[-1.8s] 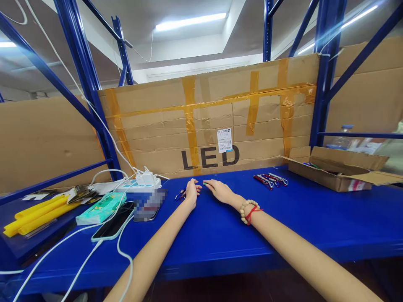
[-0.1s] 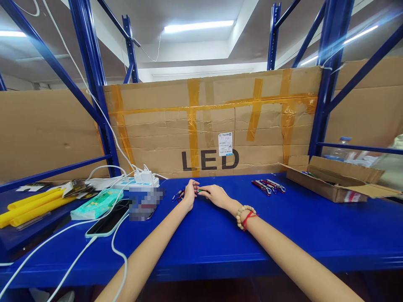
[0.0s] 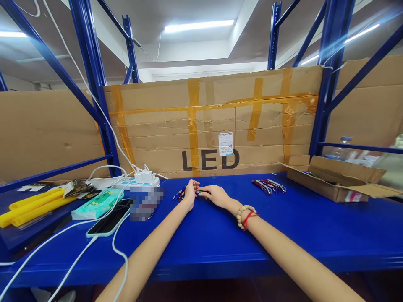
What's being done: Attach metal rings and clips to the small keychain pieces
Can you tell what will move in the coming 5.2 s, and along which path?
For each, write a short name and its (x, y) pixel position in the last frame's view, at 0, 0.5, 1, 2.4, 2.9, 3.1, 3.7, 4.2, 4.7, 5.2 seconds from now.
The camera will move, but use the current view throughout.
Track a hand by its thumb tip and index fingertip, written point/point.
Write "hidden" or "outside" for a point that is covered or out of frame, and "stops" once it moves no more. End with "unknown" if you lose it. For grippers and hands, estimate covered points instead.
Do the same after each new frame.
left hand: (194, 180)/(199, 184) (196, 178)/(199, 184) (196, 179)/(199, 184) (195, 180)/(200, 184) (195, 181)/(200, 184) (196, 181)/(200, 185) (196, 181)/(200, 185) (195, 181)/(200, 185) (202, 183)/(206, 184) (198, 178)/(198, 180)
right hand: (199, 192)/(195, 192) (197, 194)/(195, 192) (198, 194)/(196, 193) (199, 193)/(196, 192) (197, 194)/(196, 193) (198, 193)/(196, 193) (199, 190)/(196, 189) (199, 190)/(196, 191) (204, 187)/(201, 181) (203, 186)/(201, 179)

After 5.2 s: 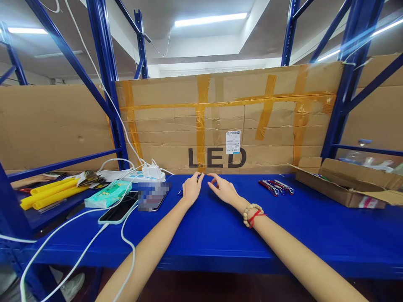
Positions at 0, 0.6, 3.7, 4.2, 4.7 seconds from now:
left hand: (204, 174)/(204, 177) (194, 186)/(197, 182) unknown
right hand: (209, 183)/(207, 176) (214, 183)/(211, 179) (218, 190)/(215, 189) stops

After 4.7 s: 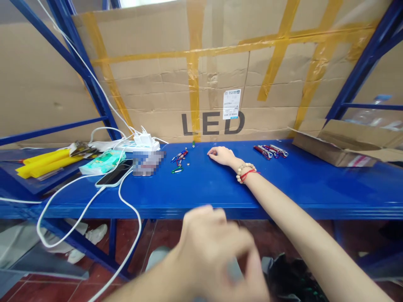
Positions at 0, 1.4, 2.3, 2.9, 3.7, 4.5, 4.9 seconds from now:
green keychain tube: (193, 144) hidden hidden (208, 142) (206, 140) (195, 144) (194, 143)
left hand: (246, 210)/(236, 225) (206, 142)/(205, 140) (198, 145)/(196, 144) (208, 143)/(206, 140) (202, 142)/(204, 139) (200, 146)/(203, 145) (197, 144)/(201, 145)
right hand: (211, 155)/(208, 155) (207, 146)/(205, 139) (212, 143)/(213, 146) (212, 144)/(212, 146) (217, 136)/(216, 137) (202, 140)/(199, 141) (200, 141)/(199, 141)

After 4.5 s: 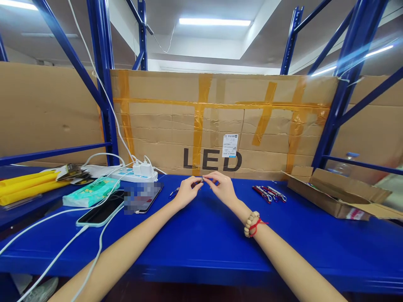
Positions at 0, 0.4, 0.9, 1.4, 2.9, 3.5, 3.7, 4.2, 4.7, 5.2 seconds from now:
green keychain tube: (198, 181) (198, 180) (199, 181) hidden hidden (198, 183) (198, 182) (196, 184) (183, 176) (184, 175)
small metal ring: hidden hidden hidden hidden (194, 203) (203, 178) (203, 178) hidden hidden hidden
left hand: (202, 184)/(206, 182) (201, 181)/(204, 182) (201, 181)/(205, 180) (199, 181)/(204, 179) (195, 176)/(198, 178) (204, 182)/(206, 183) (203, 182)/(205, 183) (201, 182)/(204, 183) (187, 172)/(190, 173) (188, 170)/(191, 172)
right hand: (206, 178)/(203, 178) (205, 179)/(202, 178) (204, 179)/(204, 180) (202, 181)/(205, 178) (196, 204)/(192, 203) (206, 179)/(204, 178) (205, 180)/(203, 179) (203, 181)/(202, 182) (194, 197)/(192, 187) (186, 201)/(181, 197)

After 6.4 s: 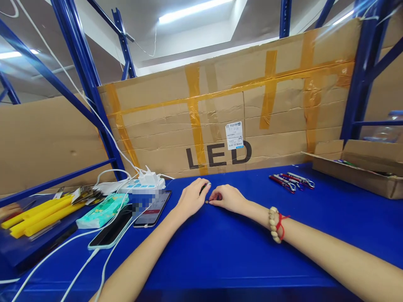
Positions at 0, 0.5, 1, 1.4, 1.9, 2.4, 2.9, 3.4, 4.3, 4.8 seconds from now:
green keychain tube: (204, 186) (192, 184) (204, 189) (202, 185) (204, 189) (204, 188) (185, 180) (188, 179) (191, 181) (200, 187)
green keychain piece with silver tip: (186, 218) (186, 218) (186, 218) (186, 218) (186, 218) (186, 218) (186, 218) (199, 211) (207, 194) (214, 182)
small metal ring: (207, 202) (209, 198) (210, 193) (211, 190) (209, 182) (208, 184) hidden hidden hidden hidden
left hand: (208, 184)/(210, 186) (193, 170)/(197, 173) (210, 185)/(214, 186) (209, 185)/(211, 181) (208, 189)/(211, 182) (208, 189)/(211, 183) (189, 173)/(193, 174) (191, 173)/(196, 182) (194, 176)/(199, 186) (212, 185)/(209, 188)
right hand: (211, 201)/(211, 201) (206, 203)/(205, 201) (210, 203)/(209, 203) (212, 190)/(211, 191) (210, 183)/(210, 183) (210, 185)/(210, 185) (194, 222)/(187, 215) (203, 214)/(204, 214) (209, 188)/(212, 193) (214, 177)/(214, 187)

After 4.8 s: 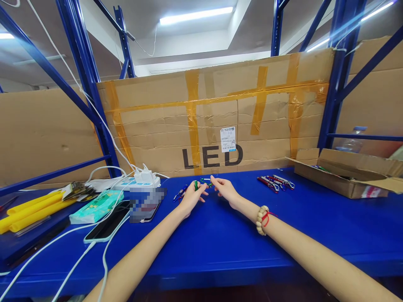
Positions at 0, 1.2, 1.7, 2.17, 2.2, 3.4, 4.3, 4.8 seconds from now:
left hand: (207, 183)/(204, 187) (202, 179)/(195, 184) (206, 180)/(198, 185) (204, 179)/(198, 184) (204, 179)/(198, 184) (206, 180)/(197, 184) (201, 184)/(198, 187) (202, 184)/(200, 188)
right hand: (209, 176)/(208, 185) (206, 182)/(207, 187) (208, 177)/(207, 180) (208, 177)/(205, 179) (208, 177)/(205, 179) (202, 188)/(199, 182) (205, 189)/(200, 185) (203, 194)/(201, 193)

